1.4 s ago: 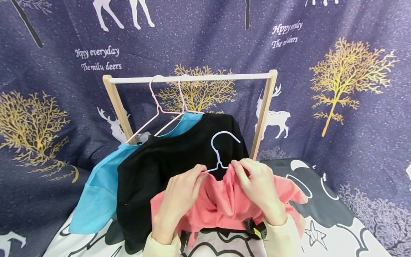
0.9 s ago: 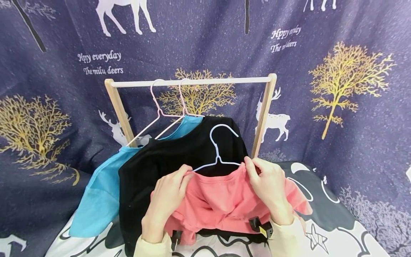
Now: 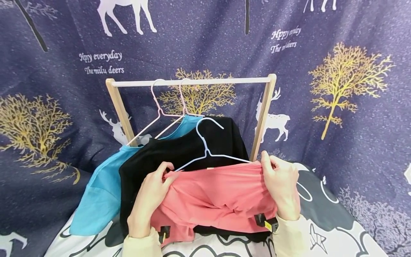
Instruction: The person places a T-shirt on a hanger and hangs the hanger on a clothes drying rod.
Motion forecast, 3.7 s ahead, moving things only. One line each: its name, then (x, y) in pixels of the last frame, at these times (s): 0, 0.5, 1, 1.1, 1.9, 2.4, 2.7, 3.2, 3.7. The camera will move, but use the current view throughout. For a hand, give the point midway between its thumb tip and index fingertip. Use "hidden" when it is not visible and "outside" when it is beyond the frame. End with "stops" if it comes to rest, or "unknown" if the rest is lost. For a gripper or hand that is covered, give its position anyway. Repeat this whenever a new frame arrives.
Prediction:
coral pink T-shirt: (217, 198) (216, 199) (209, 195) (207, 192) (204, 191) (205, 190) (206, 183) (203, 165) (207, 165)
light blue wire hanger: (207, 151) (214, 148) (199, 141) (197, 139) (194, 137) (197, 134) (195, 123) (203, 96) (207, 96)
left hand: (173, 173) (169, 177) (154, 172) (152, 171) (149, 170) (152, 168) (152, 158) (157, 127) (162, 127)
right hand: (268, 164) (272, 162) (269, 156) (269, 148) (257, 117) stops

